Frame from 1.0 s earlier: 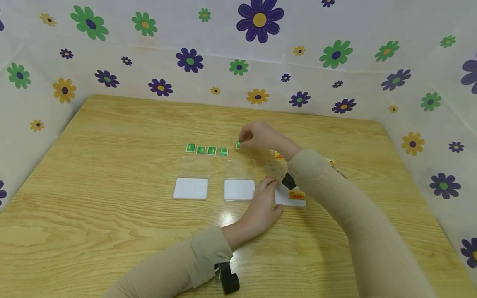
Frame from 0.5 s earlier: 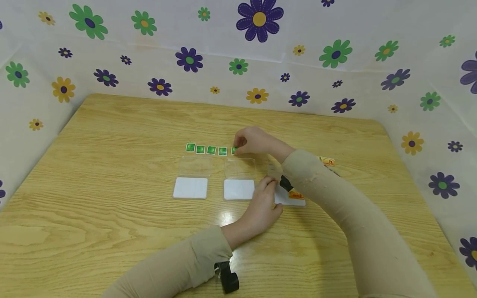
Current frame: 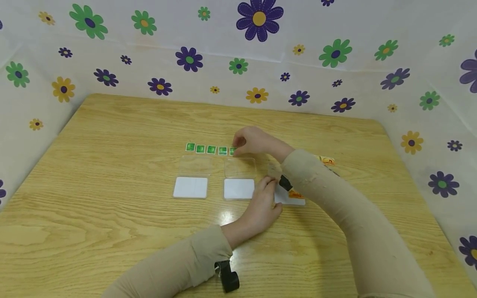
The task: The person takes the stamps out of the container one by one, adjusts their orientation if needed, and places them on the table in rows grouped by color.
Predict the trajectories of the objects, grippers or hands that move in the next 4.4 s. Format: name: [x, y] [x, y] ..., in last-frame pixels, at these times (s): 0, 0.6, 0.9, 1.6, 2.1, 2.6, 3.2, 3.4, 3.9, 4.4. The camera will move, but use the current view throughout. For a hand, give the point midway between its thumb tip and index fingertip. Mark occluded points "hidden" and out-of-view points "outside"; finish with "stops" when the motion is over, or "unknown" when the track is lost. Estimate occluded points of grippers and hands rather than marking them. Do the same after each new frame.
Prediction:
yellow-orange postage stamp: [296, 194] [296, 194] [296, 194] [295, 193] [296, 192] [314, 173] [343, 161] [343, 163] [343, 163] hidden
right hand: [236, 151] [264, 154] [285, 169] [297, 189] [297, 190] [314, 172] [341, 160] stops

